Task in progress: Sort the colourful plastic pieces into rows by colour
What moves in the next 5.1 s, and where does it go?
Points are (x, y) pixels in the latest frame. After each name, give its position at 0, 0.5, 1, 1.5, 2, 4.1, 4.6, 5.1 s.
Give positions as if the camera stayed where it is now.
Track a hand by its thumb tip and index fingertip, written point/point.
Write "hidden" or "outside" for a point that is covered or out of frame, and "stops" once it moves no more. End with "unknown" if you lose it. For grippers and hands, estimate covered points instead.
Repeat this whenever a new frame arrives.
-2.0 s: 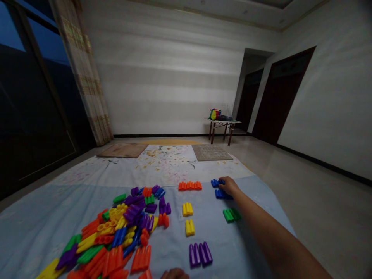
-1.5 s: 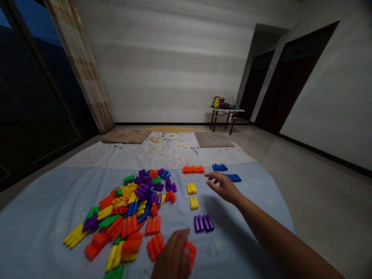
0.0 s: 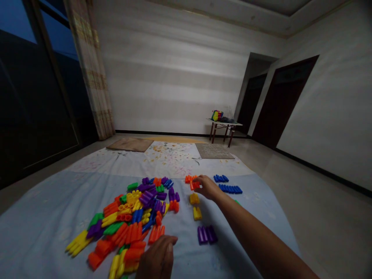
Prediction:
orange plastic piece: (174, 206) (174, 206) (174, 206) (174, 206) (174, 206) (201, 182) (207, 179) (205, 181)
left hand: (171, 249)/(178, 242) (172, 249)/(180, 245) (186, 260)/(190, 244) outside/(195, 246) (185, 257)/(185, 238) unknown
right hand: (195, 191)/(192, 184) (193, 191)/(188, 185) (202, 200)/(199, 195) (212, 209)/(209, 202) (189, 207)/(188, 201) (202, 189)/(198, 180) (212, 181)/(205, 177) (210, 181)/(204, 173)

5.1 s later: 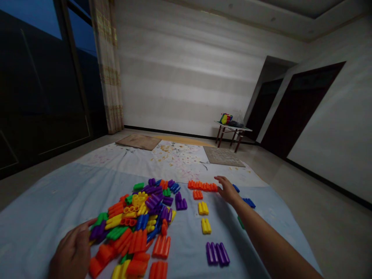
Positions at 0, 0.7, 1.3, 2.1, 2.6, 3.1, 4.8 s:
orange plastic piece: hidden hidden hidden hidden hidden (182, 269) (219, 184)
pile of colourful plastic pieces: (135, 224) (135, 224) (137, 228) (140, 224) (144, 226) (148, 227) (146, 230)
left hand: (86, 229)/(95, 224) (87, 233)/(98, 226) (99, 231)/(101, 220) (115, 225)/(109, 215) unknown
right hand: (220, 190)/(214, 180) (232, 234)/(228, 228) (232, 236)/(227, 228) (232, 235)/(226, 228) (233, 235)/(226, 228) (195, 262)/(188, 244) (222, 190)/(216, 180)

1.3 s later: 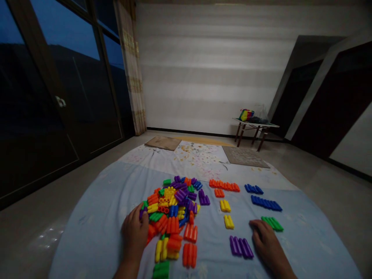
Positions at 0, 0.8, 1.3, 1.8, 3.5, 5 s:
orange plastic piece: hidden hidden hidden (209, 248) (240, 183) (236, 186)
pile of colourful plastic pieces: (170, 213) (172, 211) (175, 213) (179, 214) stops
left hand: (145, 211)/(144, 204) (153, 209)/(148, 201) unknown
right hand: (255, 232)/(250, 224) (255, 231)/(248, 224) (255, 231)/(248, 224) (220, 245)/(213, 230) (243, 188)/(237, 178) (222, 193)/(219, 188)

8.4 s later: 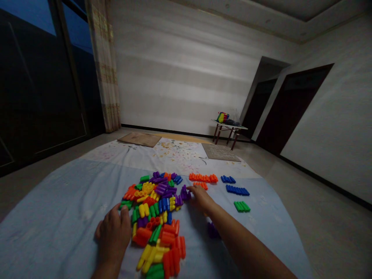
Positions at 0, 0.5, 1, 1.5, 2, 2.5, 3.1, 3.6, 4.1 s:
purple plastic piece: (185, 194) (185, 207) (179, 212) (215, 213) (230, 230) stops
purple plastic piece: (178, 200) (178, 200) hidden hidden hidden hidden (167, 219) (205, 212) (235, 230)
left hand: (124, 215)/(125, 209) (132, 208)/(129, 200) (169, 223)/(167, 210) (156, 214)/(154, 204) (156, 214)/(153, 204) (157, 215)/(155, 204) (152, 213)/(153, 205) (144, 211)/(146, 204) (148, 214)/(150, 205)
right hand: (192, 199)/(186, 190) (195, 215)/(187, 198) (182, 247)/(173, 221) (221, 225)/(215, 208) (238, 238)/(230, 223) (227, 226)/(221, 212) (172, 228)/(167, 211) (207, 222)/(201, 207) (240, 236)/(231, 222)

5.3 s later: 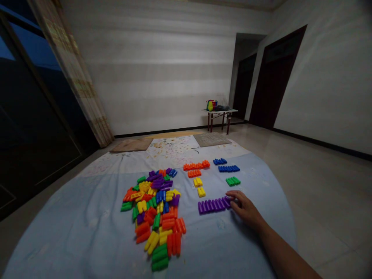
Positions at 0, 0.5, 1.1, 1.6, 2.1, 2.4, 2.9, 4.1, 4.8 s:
orange plastic piece: (174, 244) (174, 244) (181, 239) (194, 242) (195, 226) (210, 183) (211, 185) (198, 165) (197, 164)
right hand: (232, 202)/(226, 196) (207, 218)/(198, 208) (182, 248)/(174, 235) (200, 254)/(194, 237) (199, 233)/(196, 221) (210, 188)/(210, 182) (213, 185)/(215, 186) (198, 163)/(201, 164) (171, 204)/(169, 194)

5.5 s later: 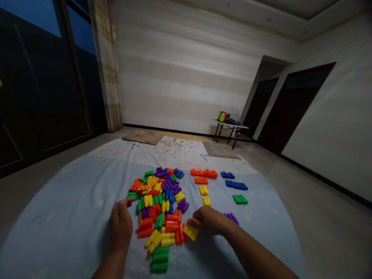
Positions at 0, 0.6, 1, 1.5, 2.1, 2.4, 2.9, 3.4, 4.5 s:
yellow plastic piece: (191, 231) (192, 229) (195, 230) (194, 232) (194, 232) (194, 231) (195, 226) (214, 187) (214, 201)
right hand: (191, 222)/(196, 230) (192, 244)/(188, 222) (195, 243)/(189, 225) (197, 245)/(189, 224) (197, 244)/(190, 228) (198, 242)/(191, 224) (201, 234)/(192, 220) (216, 192)/(211, 184) (219, 206)/(212, 195)

